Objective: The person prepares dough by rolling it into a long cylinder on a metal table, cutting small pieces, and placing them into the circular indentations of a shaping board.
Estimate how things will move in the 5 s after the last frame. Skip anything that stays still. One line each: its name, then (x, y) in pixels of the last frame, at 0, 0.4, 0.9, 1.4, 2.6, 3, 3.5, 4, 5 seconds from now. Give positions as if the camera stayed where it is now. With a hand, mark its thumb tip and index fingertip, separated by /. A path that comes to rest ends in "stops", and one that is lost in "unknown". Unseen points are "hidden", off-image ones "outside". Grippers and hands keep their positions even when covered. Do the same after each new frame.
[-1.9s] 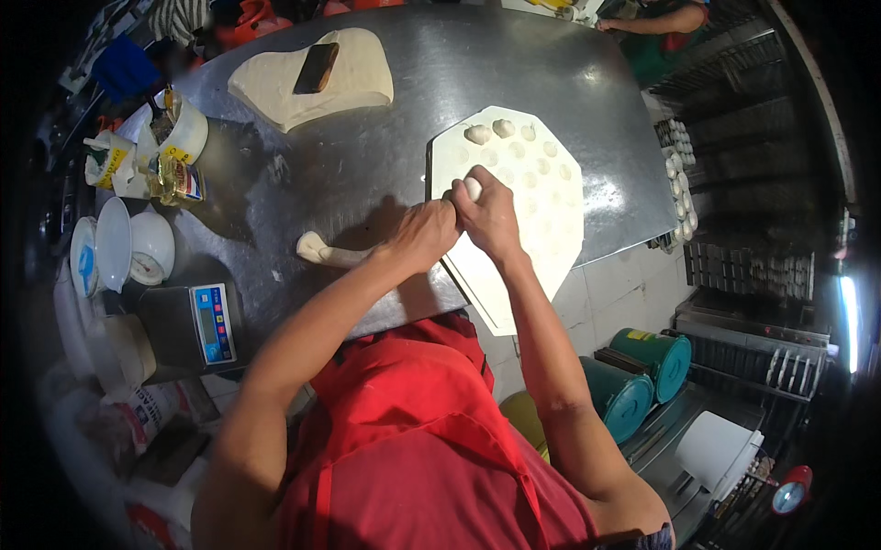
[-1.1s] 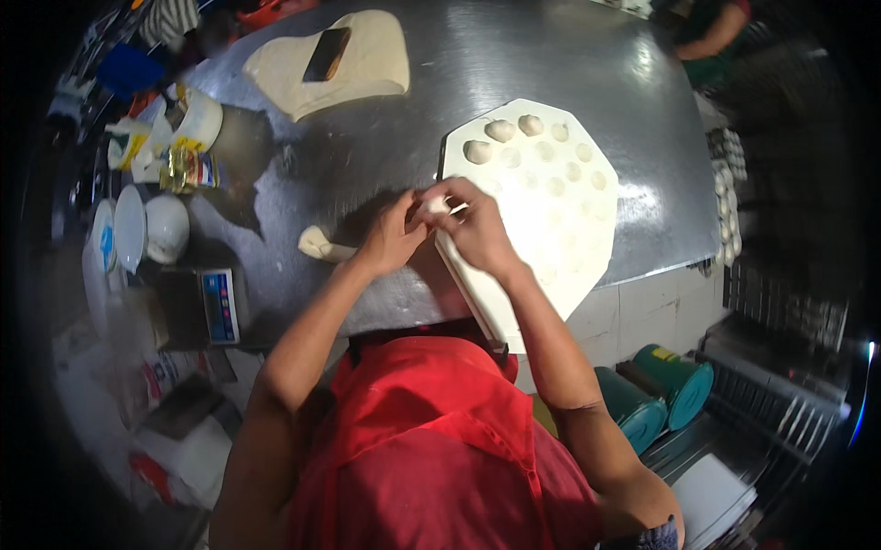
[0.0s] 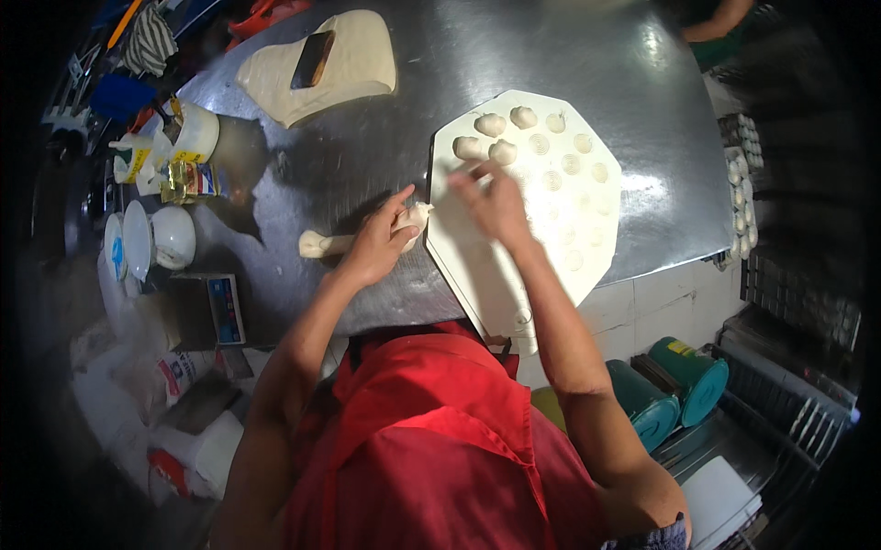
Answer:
short dough rope: (348, 243) (340, 248) (373, 235) (356, 242) (434, 221) (382, 247) (495, 184) (471, 208) (489, 196)
small dough ball: hidden (450, 214) (530, 159) (548, 140) stops
small dough ball: hidden hidden hidden (445, 202) (565, 123) stops
small dough ball: hidden hidden hidden hidden hidden (495, 216) (566, 180) (593, 142) (593, 142)
small dough ball: hidden hidden hidden hidden hidden hidden hidden (496, 195) (577, 161)
left hand: (409, 228)/(410, 193) (438, 239)/(433, 234) (455, 214)/(448, 195) (442, 214)/(440, 186) (457, 216)/(451, 176) (478, 238)/(469, 229) (497, 196)/(491, 183) (486, 208)/(490, 169) (484, 204)/(497, 178)
right hand: (456, 183)/(470, 175) (420, 206)/(451, 208) (529, 167)/(538, 145) (444, 209)/(448, 192) (512, 158)/(513, 154) (461, 214)/(486, 216) (559, 177)/(566, 166) (489, 204)/(494, 188) (577, 165)/(588, 156)

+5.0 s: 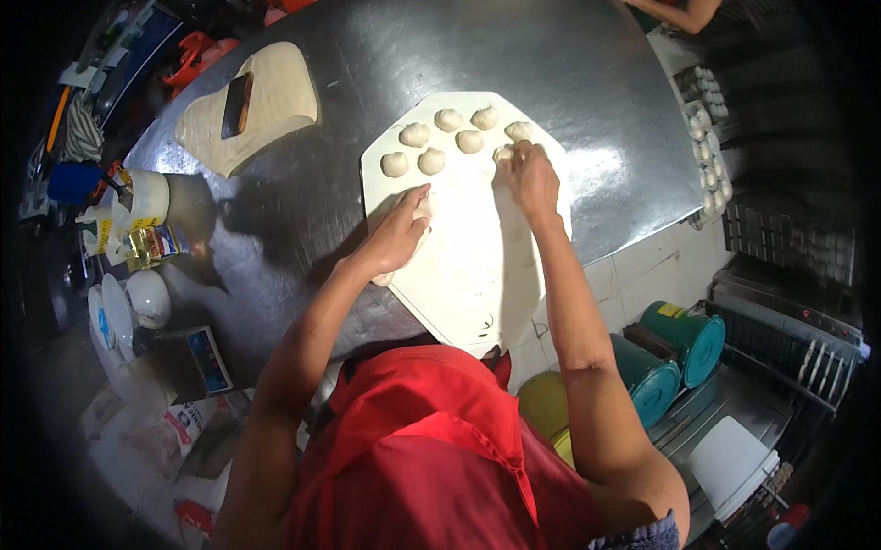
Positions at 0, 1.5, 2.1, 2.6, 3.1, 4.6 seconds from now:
short dough rope: (420, 210) (440, 228) (426, 242) (384, 295) (409, 236) (412, 271)
small dough ball: hidden (563, 170) (543, 158) stops
small dough ball: hidden hidden hidden (407, 299) (446, 229) (453, 180)
left hand: (416, 220)/(426, 191) (442, 233)/(438, 231) (424, 246)/(423, 206) (403, 308)/(402, 294) (418, 252)/(414, 238) (410, 277)/(410, 251)
right hand: (507, 158)/(517, 147) (526, 185)/(514, 176) (540, 166)/(544, 150) (379, 296)/(410, 284) (436, 239)/(440, 226) (487, 191)/(499, 169)

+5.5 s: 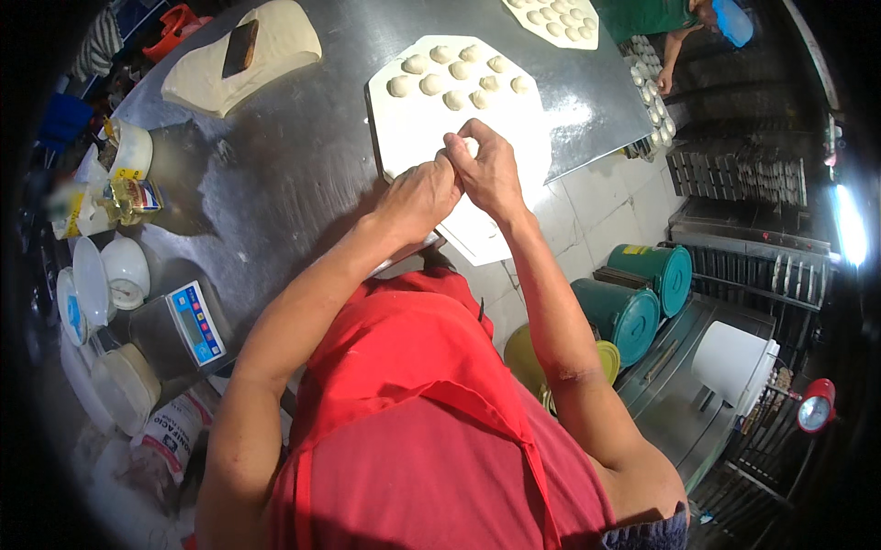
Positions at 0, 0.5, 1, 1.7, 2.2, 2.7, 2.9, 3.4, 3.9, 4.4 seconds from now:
short dough rope: (443, 157) (415, 166) (416, 165) (394, 203) (380, 226) (319, 229) (271, 234) hidden hidden hidden
dark dough scraper: (240, 48) (240, 48) (240, 48) (240, 48) (240, 48) (240, 48) (240, 48) (251, 42) (183, 99) (320, 32)
small dough ball: (468, 146) (508, 117) (504, 106) stops
small dough ball: hidden hidden (434, 153) (418, 176) (517, 114) (525, 106) stops
left hand: (452, 179)/(441, 173) (418, 177)/(410, 157) (429, 165)/(427, 148) (429, 173)/(426, 176) (388, 224)/(381, 229) (323, 231)/(313, 222) (275, 232)/(270, 230) (262, 216)/(271, 220) (238, 83)/(244, 89) (239, 115)/(236, 119)
right hand: (444, 138)/(457, 150) (505, 119)/(510, 104) (432, 155)/(435, 143) (399, 177)/(405, 172) (520, 113)/(523, 108) (374, 118)/(374, 118) (270, 85)/(274, 89) (250, 42)/(262, 35) (193, 86)/(194, 86) (355, 21)/(351, 20)

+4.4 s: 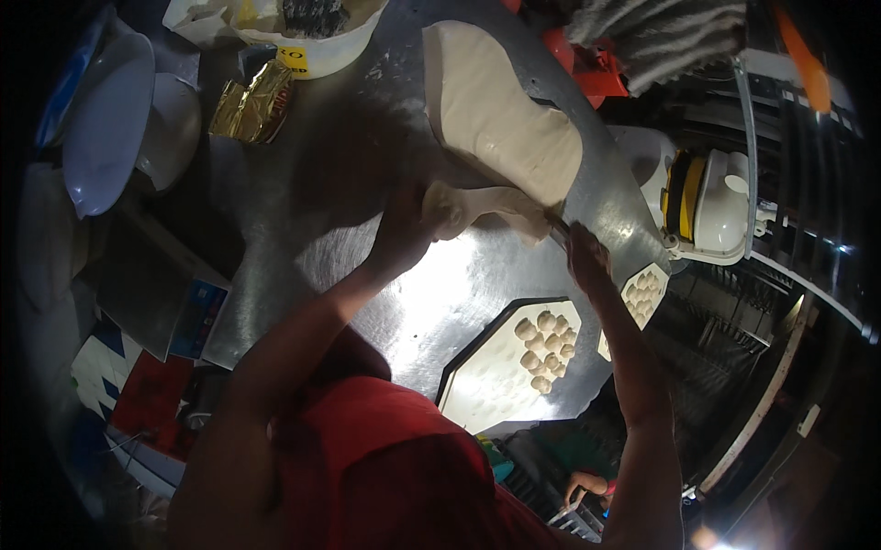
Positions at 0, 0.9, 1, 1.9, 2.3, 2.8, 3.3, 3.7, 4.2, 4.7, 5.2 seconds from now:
long dough rope: (489, 205) (494, 199) (488, 238) (392, 288) (374, 260) (376, 304) (377, 299) (382, 293) (392, 254) (379, 312) (334, 386)
dark dough scraper: (557, 227) (511, 113) stops
left hand: (447, 206)/(435, 186) (473, 209)/(477, 178) (454, 247)/(463, 210) (378, 289)/(384, 250) (381, 202)/(374, 154) (329, 314)/(339, 278) (341, 307)/(339, 261) (328, 297)/(337, 263) (379, 210)/(377, 157) (353, 304)/(354, 270) (434, 431)/(448, 409)
right hand: (571, 240)/(571, 234) (510, 220)/(491, 210) (512, 270)/(499, 260) (422, 297)/(441, 270) (393, 226)/(436, 194) (402, 315)/(434, 289) (416, 327)/(432, 298) (438, 336)/(447, 318) (464, 241)/(507, 227) (435, 355)/(445, 341) (452, 441)/(466, 426)

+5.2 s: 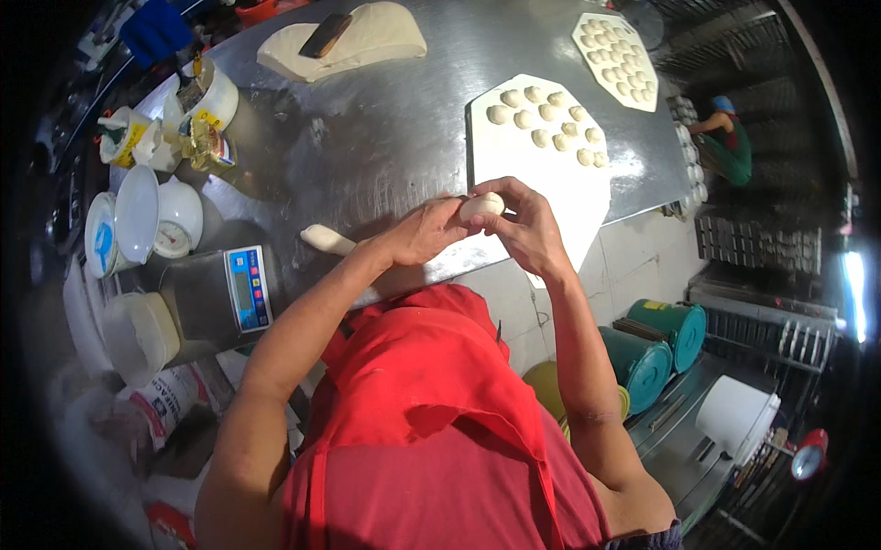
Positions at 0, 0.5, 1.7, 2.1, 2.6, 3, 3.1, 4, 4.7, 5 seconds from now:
long dough rope: (344, 246) (348, 246) (355, 243) (352, 246) (353, 242) (346, 242) (328, 240) (438, 183) (494, 203) (437, 237)
small dough ball: (486, 206) (493, 195) (497, 138) stops
small dough ball: hidden hidden (528, 177) (515, 155) (518, 143) stops
small dough ball: hidden hidden hidden hidden (482, 180) (522, 181) (472, 204) (545, 163) stops
small dough ball: hidden hidden hidden hidden hidden hidden hidden hidden (529, 188) (550, 196)
left hand: (469, 233)/(475, 211) (484, 216)/(473, 209) (501, 210)/(488, 209) (470, 193)/(466, 175) (466, 195)/(463, 180) (494, 211)/(482, 208) (479, 208)/(477, 204) (466, 174)/(472, 145) (519, 195)/(524, 165) (533, 212)/(516, 211)
right hand: (474, 216)/(477, 194) (475, 199)/(482, 205) (510, 169)/(516, 186) (517, 161)/(520, 150) (474, 184)/(476, 172) (503, 181)/(508, 187) (456, 203)/(458, 198) (377, 251)/(371, 219) (528, 194)/(529, 177) (535, 193)/(542, 198)

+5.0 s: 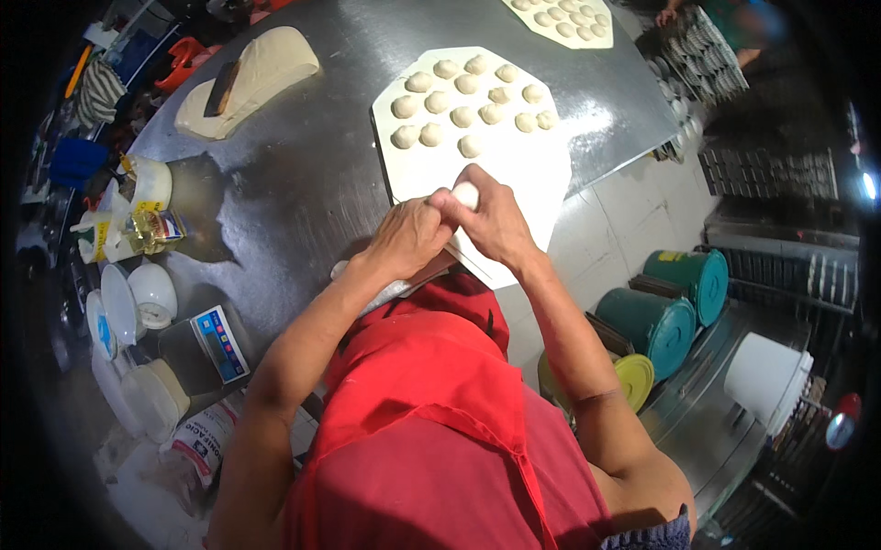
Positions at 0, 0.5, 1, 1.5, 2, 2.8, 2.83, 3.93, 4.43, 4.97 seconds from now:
long dough rope: (351, 269) (406, 255) (402, 261) (433, 245) (431, 217) (446, 217) (452, 195) (355, 261) (356, 262) (348, 265)
small dough ball: (465, 194) (501, 161) (501, 139) stops
small dough ball: hidden hidden (462, 190) (468, 218) (522, 157) stops
small dough ball: hidden hidden hidden hidden hidden (482, 204) (503, 183) (549, 149) stops
small dough ball: hidden hidden hidden hidden hidden hidden hidden (438, 200) (453, 165) (447, 167)
left hand: (453, 215)/(440, 216) (444, 184)/(441, 170) (459, 198)/(452, 182) (471, 205)/(461, 203) (439, 217)/(438, 182) (457, 197)/(447, 189) (455, 198)/(446, 189) (434, 227)/(426, 220) (416, 225)/(407, 196) (426, 234)/(417, 233)
right hand: (443, 196)/(463, 194) (493, 169)/(503, 154) (451, 198)/(458, 178) (442, 211)/(450, 211) (507, 164)/(521, 148) (466, 208)/(471, 191) (497, 193)/(502, 177) (418, 213)/(430, 208) (462, 172)/(460, 160) (415, 211)/(441, 208)

